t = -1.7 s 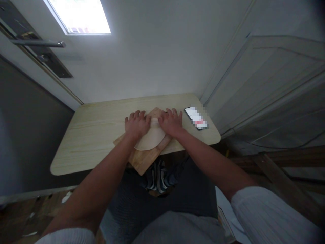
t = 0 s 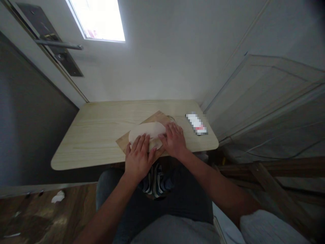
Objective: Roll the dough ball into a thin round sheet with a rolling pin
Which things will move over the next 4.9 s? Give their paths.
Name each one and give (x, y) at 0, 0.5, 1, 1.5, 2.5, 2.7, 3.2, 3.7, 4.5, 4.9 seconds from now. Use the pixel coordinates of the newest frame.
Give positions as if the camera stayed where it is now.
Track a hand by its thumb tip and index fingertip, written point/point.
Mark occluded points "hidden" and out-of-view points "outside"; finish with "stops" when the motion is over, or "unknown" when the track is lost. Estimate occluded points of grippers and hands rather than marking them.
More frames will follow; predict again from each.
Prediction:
wooden rolling pin: (154, 139) (144, 127) (148, 133) (147, 126) (151, 127) (150, 125) (151, 128) (152, 129) (152, 147) (147, 133)
left hand: (154, 149)/(150, 136) (137, 130)/(136, 123) (136, 131)/(138, 129) (141, 120)/(140, 122) (145, 125)/(142, 119) (143, 123)/(141, 119) (144, 123)/(142, 121) (145, 123)/(146, 119) (145, 151)/(140, 137) (142, 132)/(138, 123)
right hand: (160, 135)/(165, 125) (144, 117)/(148, 109) (157, 132)/(161, 122) (149, 120)/(153, 115) (155, 134)/(158, 124) (153, 125)/(155, 118) (159, 128)/(161, 124) (159, 127)/(165, 120) (159, 151)/(165, 137) (151, 129)/(158, 120)

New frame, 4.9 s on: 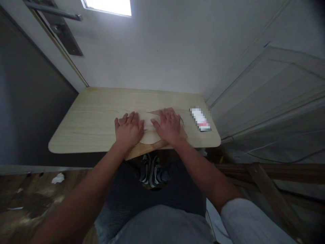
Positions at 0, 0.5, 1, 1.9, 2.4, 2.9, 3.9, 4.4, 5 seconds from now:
wooden rolling pin: (148, 124) (151, 138) (148, 123) (150, 127) (151, 141) (151, 138) (151, 143) (151, 131) (151, 137)
left hand: (143, 122)/(139, 113) (146, 143)/(141, 128) (142, 120)/(140, 113) (146, 127)/(143, 119) (149, 151)/(143, 135) (150, 147)/(144, 132) (151, 158)/(146, 141) (146, 134)/(146, 125) (146, 142)/(145, 131)
right hand: (153, 121)/(160, 111) (155, 143)/(165, 127) (152, 119)/(158, 111) (153, 126)/(157, 117) (158, 151)/(162, 136) (158, 146)/(160, 132) (158, 157)/(161, 141) (156, 135)/(158, 124) (157, 144)/(159, 131)

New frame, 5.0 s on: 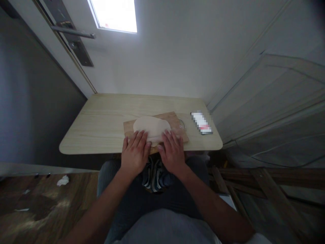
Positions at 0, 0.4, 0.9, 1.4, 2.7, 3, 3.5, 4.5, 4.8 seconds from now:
wooden rolling pin: (153, 139) (153, 133) (153, 137) (152, 126) (152, 136) (152, 127) (151, 118) (152, 122) (152, 118)
left hand: (149, 144)/(148, 133) (149, 133)/(148, 125) (149, 143)/(147, 131) (148, 125)/(146, 117) (149, 139)/(147, 127) (149, 125)/(147, 117) (148, 111)/(145, 108) (149, 118)/(146, 114) (149, 113)/(148, 110)
right hand: (159, 146)/(161, 134) (156, 136)/(160, 125) (158, 144)/(161, 132) (155, 127)/(158, 120) (158, 143)/(159, 131) (155, 128)/(158, 120) unknown

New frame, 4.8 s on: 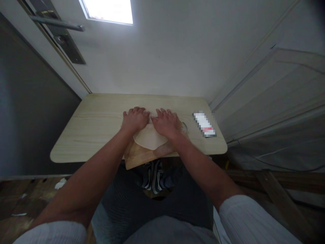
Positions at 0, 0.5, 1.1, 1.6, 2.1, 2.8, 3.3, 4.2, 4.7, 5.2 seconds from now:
left hand: (149, 115)/(147, 112) (147, 104)/(143, 107) (146, 99)/(143, 103) (146, 99)/(143, 102) (146, 101)/(143, 104) (148, 106)/(143, 109) (149, 110)/(145, 111) (148, 114)/(145, 110) (148, 118)/(145, 111) (148, 124)/(145, 114)
right hand: (153, 117)/(157, 110) (152, 110)/(156, 106) (151, 105)/(158, 105) (152, 104)/(158, 105) (152, 106)/(159, 106) (152, 108)/(159, 107) (152, 110)/(159, 107) (153, 116)/(159, 110) (154, 120)/(160, 114) (154, 128)/(160, 119)

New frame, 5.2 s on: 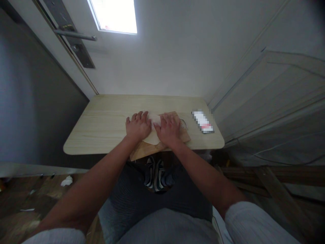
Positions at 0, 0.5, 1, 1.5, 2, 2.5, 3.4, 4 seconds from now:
wooden rolling pin: (153, 123) (154, 129) (154, 135) (154, 139) (154, 143) (154, 143) (157, 146) (164, 149)
left hand: (150, 120)/(147, 112) (151, 126)/(149, 119) (150, 136)/(150, 126) (152, 146)/(152, 134) (151, 153)/(152, 140) (150, 154)/(152, 142) (148, 134)/(148, 126) (180, 129)/(179, 122)
right hand: (155, 124)/(161, 116) (156, 133)/(162, 121) (158, 145)/(163, 130) (157, 156)/(163, 138) (160, 161)/(165, 144) (162, 152)/(165, 139) (167, 166)/(168, 165) (163, 172)/(166, 169)

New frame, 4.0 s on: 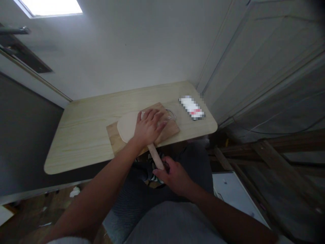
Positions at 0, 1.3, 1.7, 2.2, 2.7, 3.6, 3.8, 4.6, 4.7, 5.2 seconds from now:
wooden rolling pin: (152, 148) (150, 141) (153, 143) (157, 146) (159, 145) (161, 144) (162, 144) (152, 147) (147, 148) (148, 151)
left hand: (166, 123)/(164, 115) (147, 110)/(147, 107) (158, 110)/(157, 107) (166, 112)/(164, 108) (171, 111)/(168, 107) (178, 109)/(173, 107) (180, 109)/(175, 108) (160, 103)/(162, 101) (150, 109)/(151, 107) (156, 118)/(156, 110)
right hand: (155, 172)/(158, 168) (152, 164)/(156, 171) (152, 166)/(156, 169) (154, 170)/(154, 169) (157, 171)/(158, 171) (158, 169)/(162, 171) (157, 168)/(161, 171) (150, 176)/(155, 177) (145, 178)/(151, 180) (141, 180)/(147, 181)

